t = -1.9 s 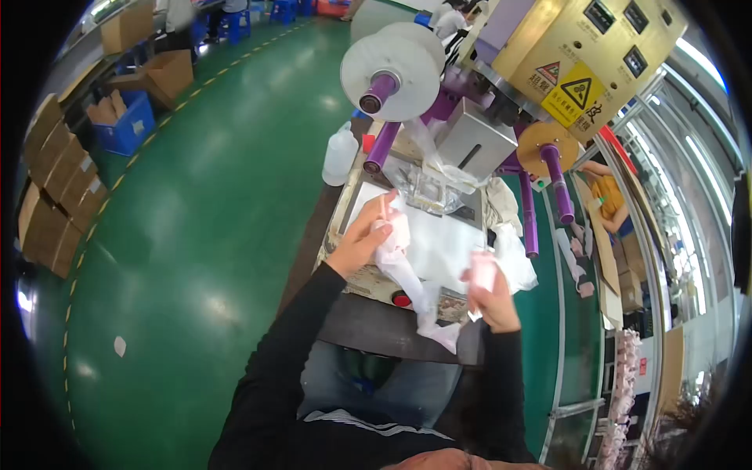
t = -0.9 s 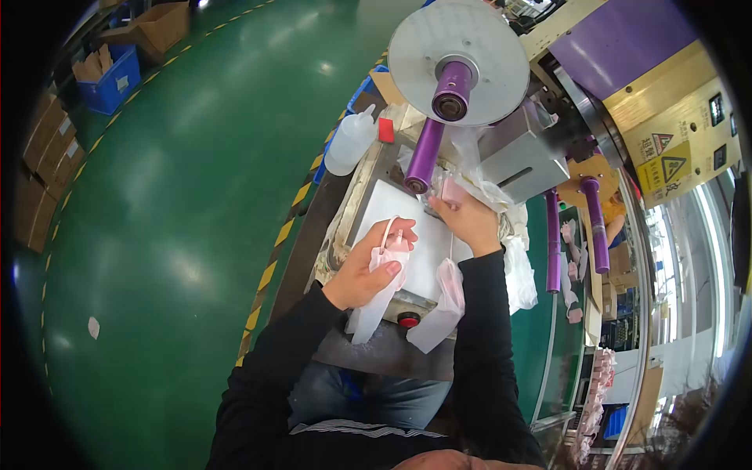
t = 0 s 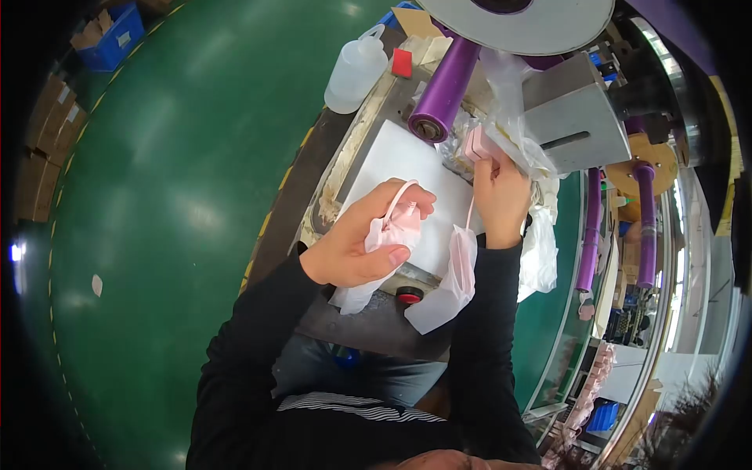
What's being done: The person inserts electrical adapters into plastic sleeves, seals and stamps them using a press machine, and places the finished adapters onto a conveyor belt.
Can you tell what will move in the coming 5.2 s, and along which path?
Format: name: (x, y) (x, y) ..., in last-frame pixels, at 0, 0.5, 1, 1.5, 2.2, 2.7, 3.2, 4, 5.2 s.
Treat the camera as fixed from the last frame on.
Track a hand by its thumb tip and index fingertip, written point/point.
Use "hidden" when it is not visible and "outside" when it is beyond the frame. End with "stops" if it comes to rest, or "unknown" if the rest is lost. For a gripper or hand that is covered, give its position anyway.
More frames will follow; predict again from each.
pink adapter with sleeved cord: (395, 233) (395, 236) (389, 240) (316, 292) (477, 339) (507, 453) outside stops
pink adapter with sleeved cord: (479, 147) (477, 145) (492, 159) (507, 184) (507, 184) (507, 184) (508, 160) (516, 182) (401, 246)
pink adapter with sleeved cord: (586, 311) (586, 311) (586, 311) (586, 311) (586, 311) (586, 311) (581, 333) (584, 355) (510, 264)
left hand: (402, 256)/(430, 197) (402, 259)/(430, 203) (399, 251)/(416, 196) (315, 270)/(331, 246) (458, 450)/(495, 409) (487, 216)/(470, 213) (471, 182)/(457, 177) (484, 183)/(473, 179) (369, 175)/(378, 192)
right hand: (486, 161)/(493, 149) (462, 172)/(492, 145) (475, 196)/(500, 167) (487, 309)/(500, 298) (490, 404)/(497, 361) (537, 444)/(537, 451) (577, 331)/(569, 336) (581, 360)/(579, 353) (507, 284)/(498, 258)

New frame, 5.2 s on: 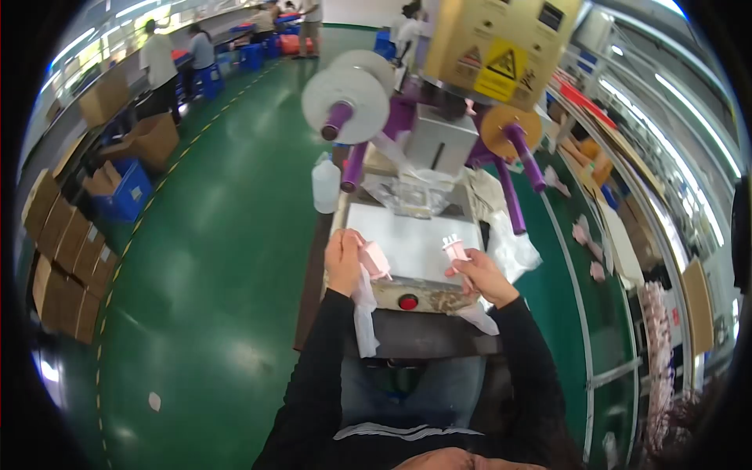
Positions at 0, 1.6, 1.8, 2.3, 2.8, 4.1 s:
pink adapter with sleeved cord: (372, 260) (343, 312) (424, 334) (562, 344) (615, 434) (616, 446)
pink adapter with sleeved cord: (456, 251) (421, 198) stops
left hand: (345, 232)/(354, 240) (323, 280)/(329, 276) (376, 294)/(386, 290) (548, 330)/(549, 311) (417, 229)/(399, 230) (416, 224)/(395, 229)
right hand: (457, 263)/(453, 256) (453, 333)/(450, 304) (397, 363)/(360, 350) (556, 337)/(521, 305) (614, 420)/(621, 426) unknown

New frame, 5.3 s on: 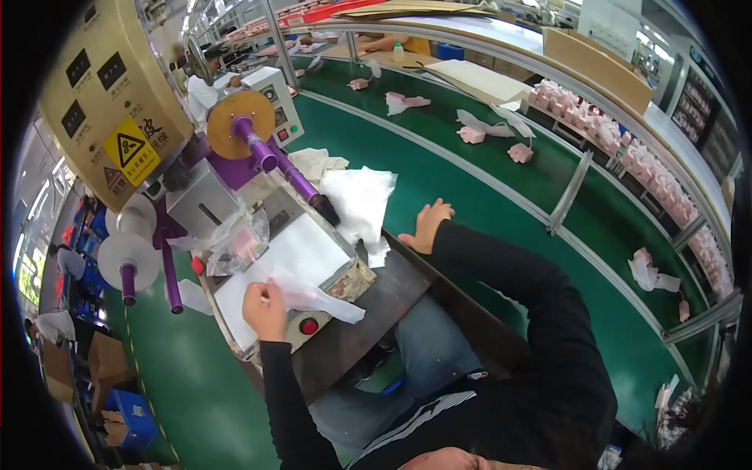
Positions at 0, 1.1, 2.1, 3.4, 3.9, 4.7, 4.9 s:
pink adapter with sleeved cord: (244, 243) (244, 243) (244, 243) (242, 247) (235, 256) (252, 408) (251, 385)
pink adapter with sleeved cord: (519, 153) (519, 153) (519, 153) (513, 126) (288, 254) (233, 248) (239, 246)
left hand: (279, 284)/(276, 294) (474, 298)/(467, 276) (415, 258)/(394, 231) (262, 265)/(252, 267) (235, 294)/(235, 289) (250, 404)/(232, 388) (239, 376)/(221, 362)
right hand: (400, 240)/(428, 206) (392, 235)/(429, 212) (406, 226)/(424, 208) (517, 144)/(506, 129) (298, 261)/(298, 247) (233, 263)/(235, 235) (257, 260)/(253, 234)

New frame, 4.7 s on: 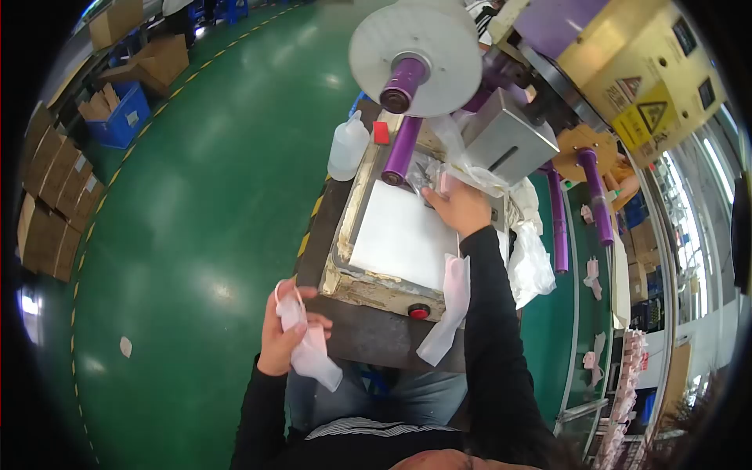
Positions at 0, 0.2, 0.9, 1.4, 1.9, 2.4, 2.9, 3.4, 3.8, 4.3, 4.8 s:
pink adapter with sleeved cord: (305, 335) (333, 315) (503, 404) (581, 454) hidden hidden hidden hidden hidden outside outside
pink adapter with sleeved cord: (448, 183) (454, 191) (448, 197) (448, 197) (448, 197) (460, 189) (377, 335) (323, 312) (338, 294) (341, 302) (428, 389)
pink adapter with sleeved cord: (590, 361) (590, 361) (590, 361) (590, 361) (600, 368) (630, 369) (464, 186) (447, 178) (452, 183) stops
left hand: (304, 325)/(290, 276) (327, 290)/(314, 245) (468, 424)/(486, 371) (448, 397)/(464, 382) (455, 295)/(441, 292) (463, 213)/(453, 217) (368, 328)/(380, 271) (325, 304)/(318, 266) (340, 283)/(334, 250) (335, 284)/(326, 257) (431, 401)/(435, 360)
right hand: (429, 191)/(455, 175) (452, 220)/(468, 197) (446, 408)/(457, 339) (572, 444)/(583, 446) (581, 363)/(585, 359) (590, 375)/(603, 342) (452, 189)/(468, 188) (435, 184)/(459, 185) (440, 201)/(456, 185) (455, 376)/(461, 349) (445, 374)/(386, 356)

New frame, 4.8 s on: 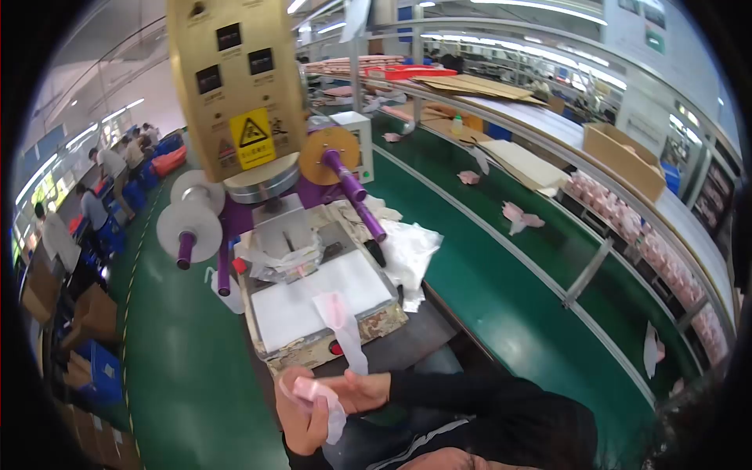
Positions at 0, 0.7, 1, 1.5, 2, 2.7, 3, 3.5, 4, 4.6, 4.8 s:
pink adapter with sleeved cord: (310, 391) (644, 339) (662, 353) stops
pink adapter with sleeved cord: (296, 268) (296, 268) (296, 268) (296, 268) (296, 268) (274, 330) (267, 396) (256, 373) (251, 385) (375, 347) (536, 279)
pink adapter with sleeved cord: (516, 215) (516, 215) (516, 215) (523, 221) (553, 212) (313, 258) (287, 257) (295, 256) stops
left hand: (325, 399)/(306, 372) (432, 430)/(447, 424) (430, 435)/(441, 435) (420, 427)/(429, 422) (306, 286)/(289, 296) (272, 328)/(271, 317) (263, 397)/(269, 381) (248, 369)/(254, 356) (235, 379)/(245, 366) (391, 384)/(360, 346) (430, 407)/(438, 385)
right hand: (341, 377)/(303, 392) (634, 324)/(643, 327) (582, 254)/(594, 254) (512, 222)/(525, 212) (544, 219)/(549, 209) (306, 271)/(314, 255) (280, 270)/(287, 249) (302, 278)/(304, 252) (391, 387)/(374, 364) (376, 361)/(352, 339) (531, 290)/(526, 275)

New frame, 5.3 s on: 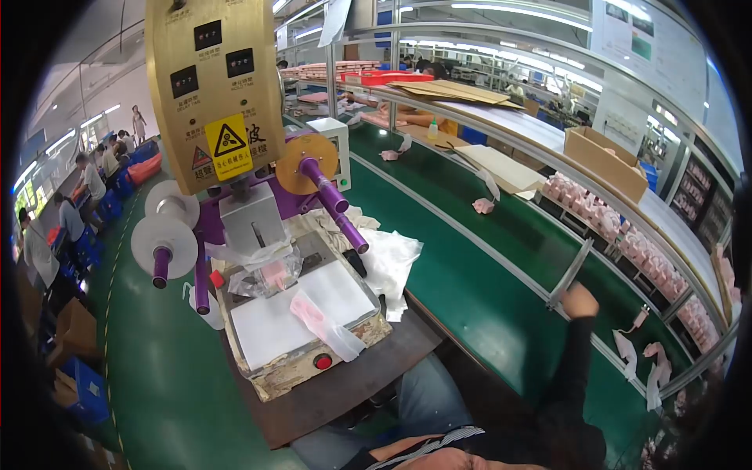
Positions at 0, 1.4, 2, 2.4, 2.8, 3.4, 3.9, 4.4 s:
pink adapter with sleeved cord: (483, 206) (483, 206) (483, 206) (483, 206) (483, 206) (503, 223) (497, 205) (368, 303)
left hand: (426, 438)/(437, 428) (419, 451)/(435, 444) (422, 444)/(424, 444) (427, 441)/(426, 442) (425, 436)/(422, 435) (285, 300)/(279, 314) (291, 298)/(282, 305) (262, 310)/(259, 301)
right hand: (558, 293)/(570, 294) (428, 260)/(450, 247) (428, 260)/(450, 246) (427, 259)/(449, 247) (455, 243)/(462, 237) (501, 233)/(503, 216) (496, 210)/(497, 209) (379, 321)/(355, 293)

